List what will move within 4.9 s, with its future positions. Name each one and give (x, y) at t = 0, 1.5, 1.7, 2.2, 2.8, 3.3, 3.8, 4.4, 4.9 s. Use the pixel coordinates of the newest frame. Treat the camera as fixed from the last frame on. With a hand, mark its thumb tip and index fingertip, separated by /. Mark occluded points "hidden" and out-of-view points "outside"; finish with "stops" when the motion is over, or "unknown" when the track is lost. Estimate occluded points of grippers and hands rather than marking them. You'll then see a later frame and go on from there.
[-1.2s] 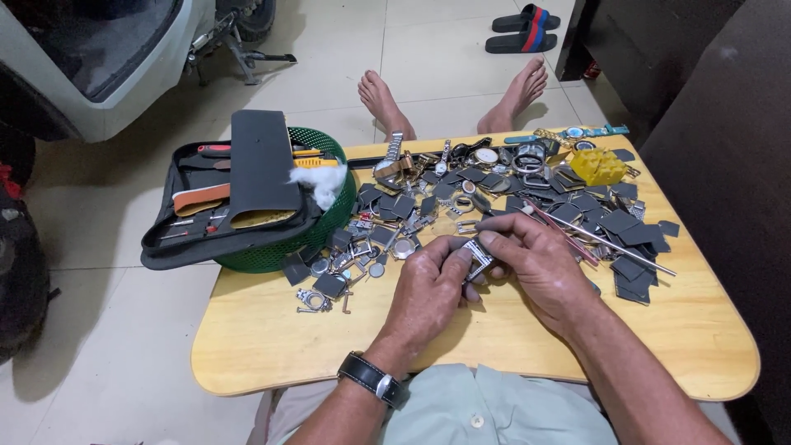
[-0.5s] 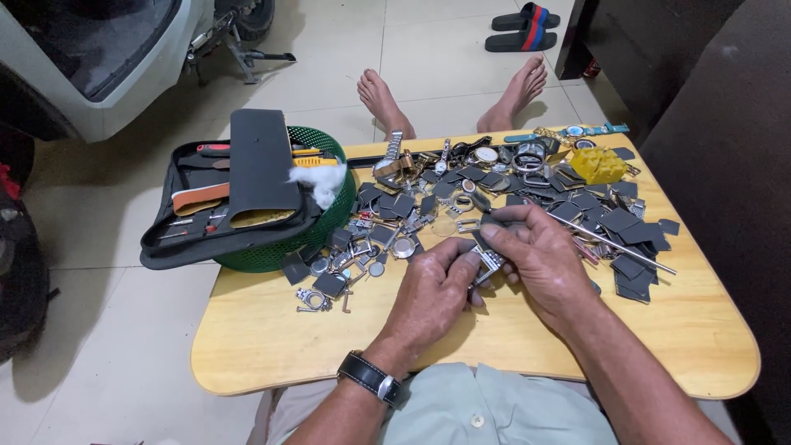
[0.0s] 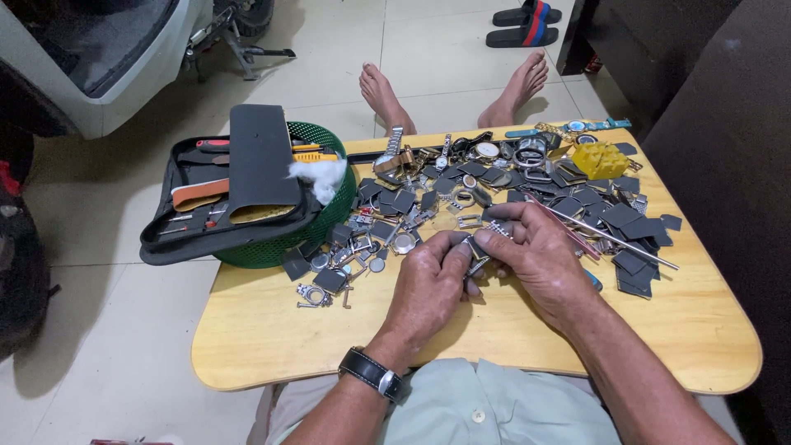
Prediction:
small dark sandpaper piece: (477, 246) (481, 251) (479, 236) (478, 248) (480, 230) (481, 231) (477, 235) (480, 244) (483, 228)
left hand: (463, 248)/(478, 249) (457, 246)/(471, 243) (461, 246)/(476, 244) (461, 245)/(476, 245) (469, 250)/(484, 248) (453, 243)/(467, 239) (459, 243)/(472, 231) (460, 245)/(475, 238) (466, 247)/(480, 241)
right hand: (478, 234)/(490, 213) (482, 237)/(491, 208) (484, 231)/(492, 209) (479, 236)/(488, 213) (488, 222)/(495, 212) (487, 224)/(495, 223) (477, 220)/(490, 220) (470, 231)/(482, 212) (488, 219)/(497, 211)

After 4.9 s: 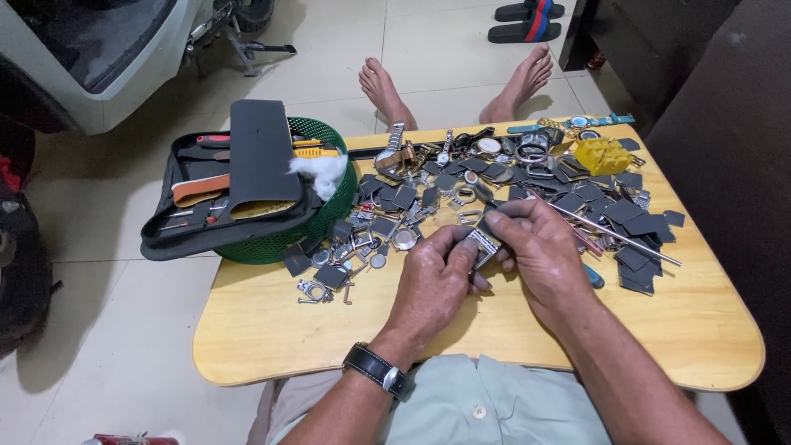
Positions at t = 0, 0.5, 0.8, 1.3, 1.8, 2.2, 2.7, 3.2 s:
right hand: (491, 216)/(500, 208) (494, 221)/(504, 203) (495, 225)/(505, 202) (486, 229)/(492, 200) (492, 221)/(504, 201) (482, 231)/(502, 202) (491, 224)/(505, 203) (492, 217)/(504, 203)

